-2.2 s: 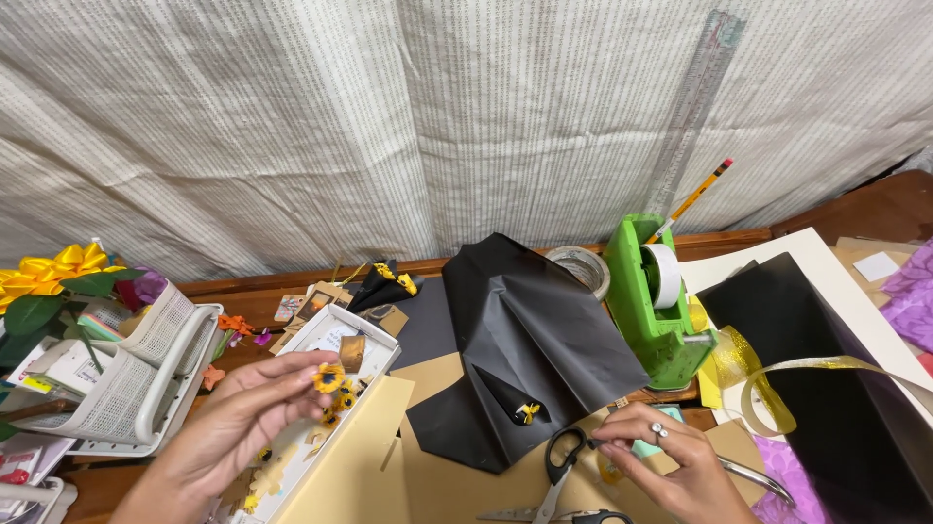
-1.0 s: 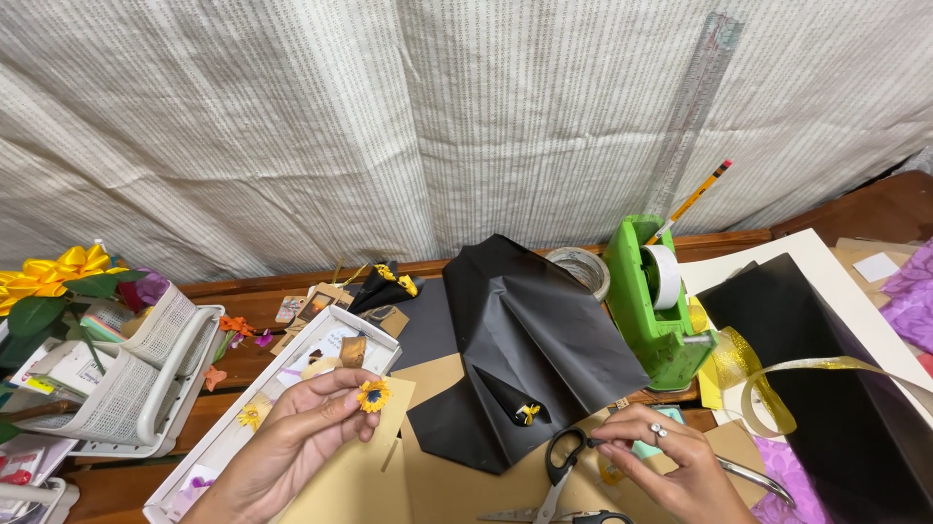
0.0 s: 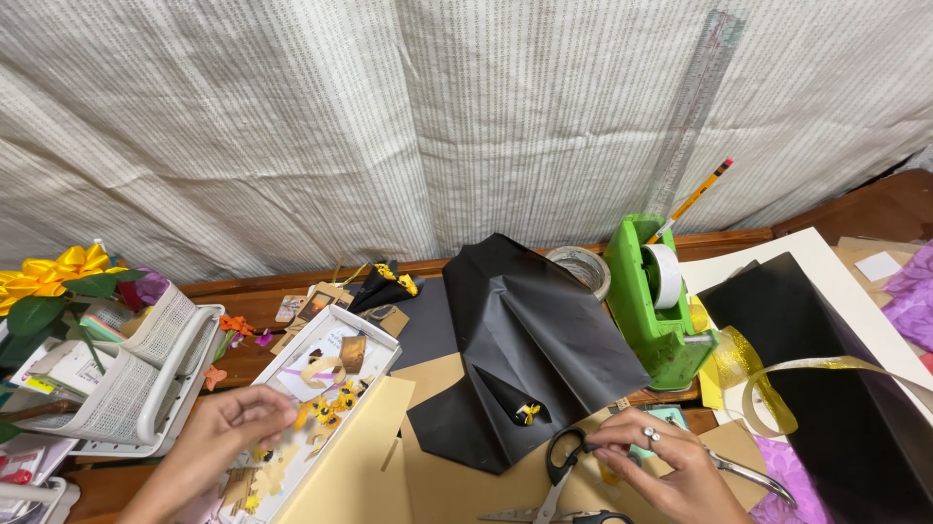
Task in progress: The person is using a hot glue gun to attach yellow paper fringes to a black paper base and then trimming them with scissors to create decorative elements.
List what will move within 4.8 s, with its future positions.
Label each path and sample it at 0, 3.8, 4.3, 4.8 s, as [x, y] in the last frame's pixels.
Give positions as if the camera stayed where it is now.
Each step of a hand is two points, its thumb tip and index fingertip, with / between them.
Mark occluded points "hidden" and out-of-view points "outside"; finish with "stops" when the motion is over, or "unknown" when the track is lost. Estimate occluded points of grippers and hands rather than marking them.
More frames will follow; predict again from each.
small yellow fringed paper flower: hidden [309, 402] [338, 407] [348, 427]
tiny black paper piece: [588, 447] hidden [406, 487] [373, 413]
left hand: [295, 418]/[298, 420] [305, 395]/[310, 390] [328, 406]/[334, 393] [355, 408]/[345, 419]

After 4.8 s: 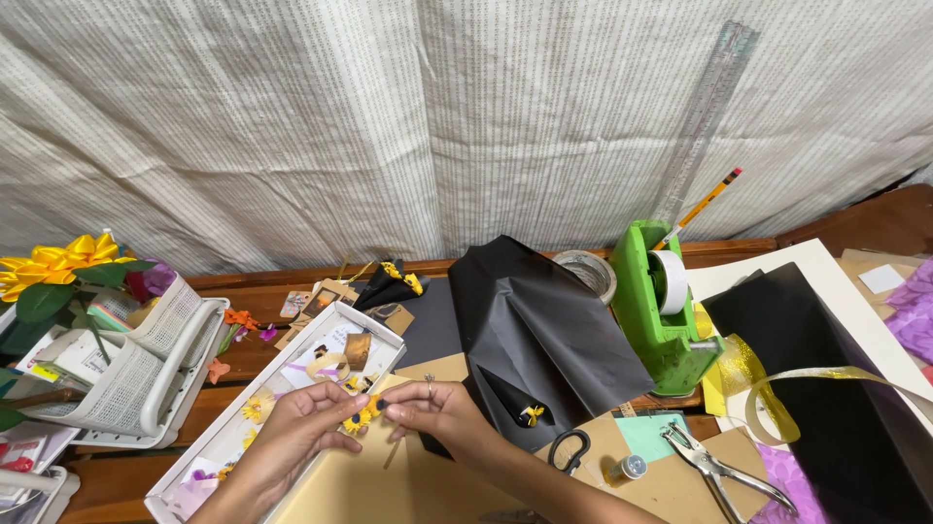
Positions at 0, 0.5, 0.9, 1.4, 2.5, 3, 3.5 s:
small yellow fringed paper flower: [357, 418] [324, 402] [348, 389] [430, 419] [633, 401] [659, 392] [668, 385]
tiny black paper piece: [382, 405] [357, 375] hidden hidden hidden hidden hidden
left hand: [364, 400]/[354, 410] [324, 395]/[326, 396] [345, 376]/[344, 373] [428, 408]/[420, 412] outside/[209, 473] unknown
right hand: [391, 413]/[381, 402] [359, 379]/[356, 373] [390, 392]/[385, 385] [391, 518]/[398, 511] [648, 413]/[639, 395] [678, 406]/[669, 386] [686, 400]/[680, 380]

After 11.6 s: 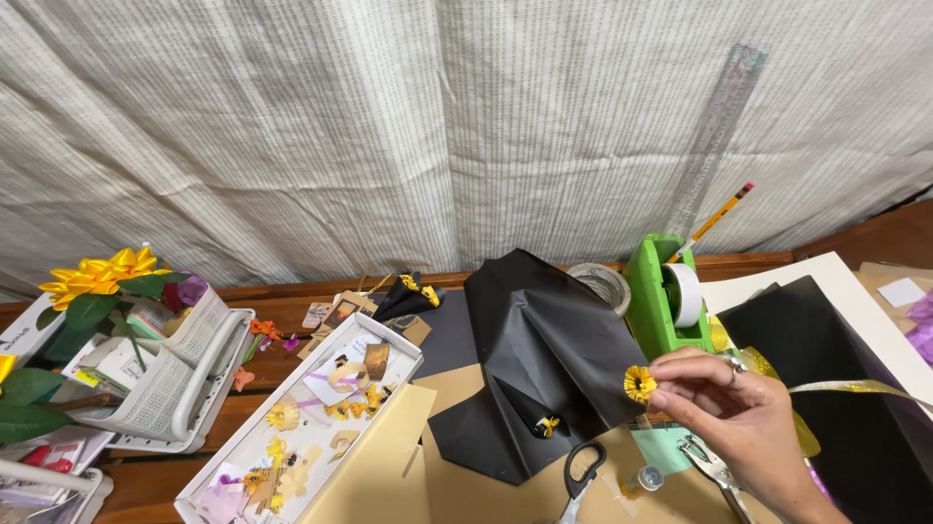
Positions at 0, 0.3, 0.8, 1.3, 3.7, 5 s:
small yellow fringed paper flower: [640, 384] [619, 410] [602, 392] [590, 386] [445, 324] [423, 318]
yellow glue stick: [643, 482] [643, 482] hidden hidden [628, 420] [452, 318]
left hand: [74, 503]/[102, 464] [487, 462]/[478, 428] [605, 414]/[608, 368] [584, 393]/[584, 379] [437, 327]/[439, 317] [413, 324]/[414, 312]
right hand: [655, 404]/[651, 379] [634, 424]/[639, 400] [610, 406]/[616, 384] [598, 390]/[609, 372] [631, 451]/[637, 452] [452, 340]/[458, 329]

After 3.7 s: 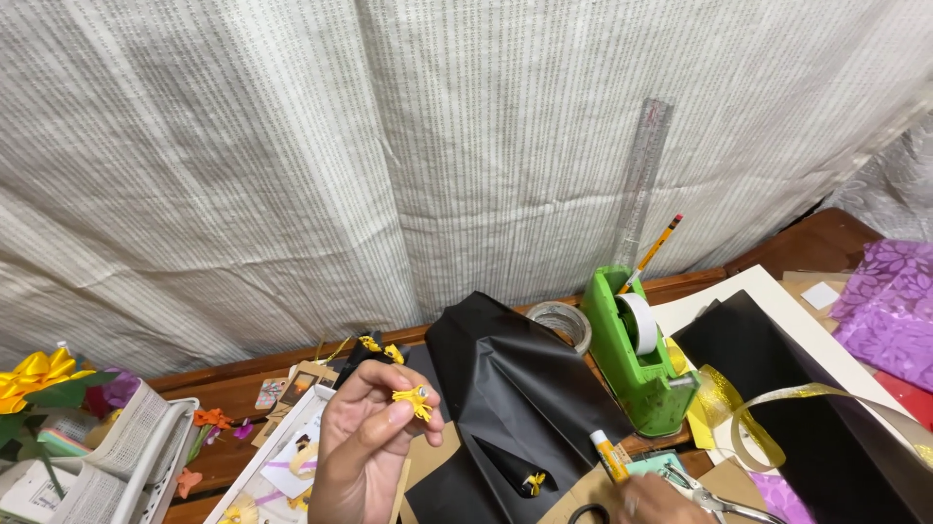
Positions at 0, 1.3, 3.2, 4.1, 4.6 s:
small yellow fringed paper flower: [414, 400] [390, 398] [439, 403] [521, 426] [530, 432]
yellow glue stick: [609, 457] [419, 378] hidden [425, 393] [425, 393]
black-handled scissors: [589, 515] hidden hidden [588, 450] [592, 448]
left hand: [406, 405]/[407, 394] [380, 406]/[380, 392] [432, 411]/[435, 396] [519, 440]/[511, 424] [524, 451]/[521, 429]
right hand: [617, 489]/[623, 489] [422, 401]/[427, 388] unknown

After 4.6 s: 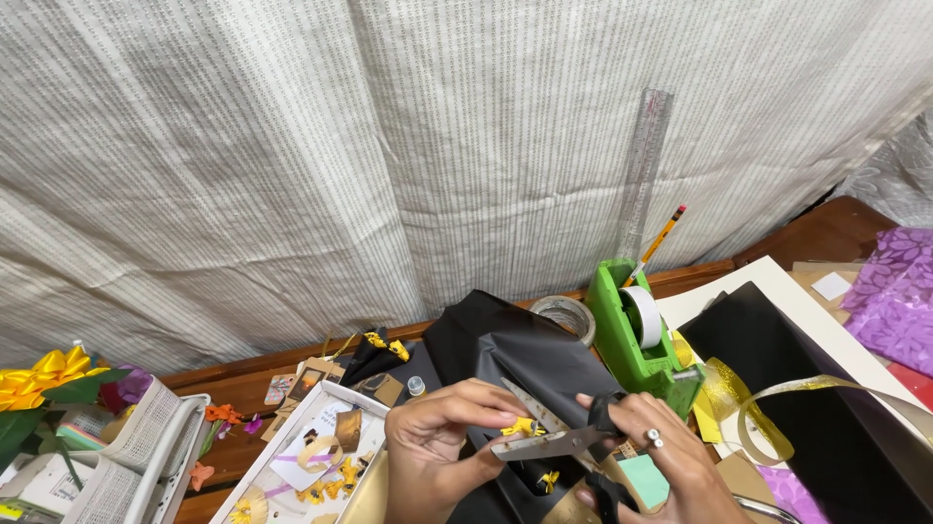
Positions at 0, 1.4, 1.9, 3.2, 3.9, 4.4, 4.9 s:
small yellow fringed paper flower: [522, 428] [527, 428] [520, 426] [518, 435] [521, 431] [567, 442] [574, 435]
black-handled scissors: [571, 442] [572, 443] [570, 441] [571, 448] [812, 469] hidden hidden
left hand: [516, 447]/[513, 425] [528, 440]/[518, 431] [519, 437]/[512, 427] [524, 456]/[514, 431] [519, 434]/[519, 420] [562, 454]/[559, 433] [559, 426]/[571, 432]
right hand: [577, 480]/[583, 396] [608, 481]/[592, 400] [601, 473]/[594, 399] [601, 487]/[588, 404] [827, 457]/[755, 430] unknown

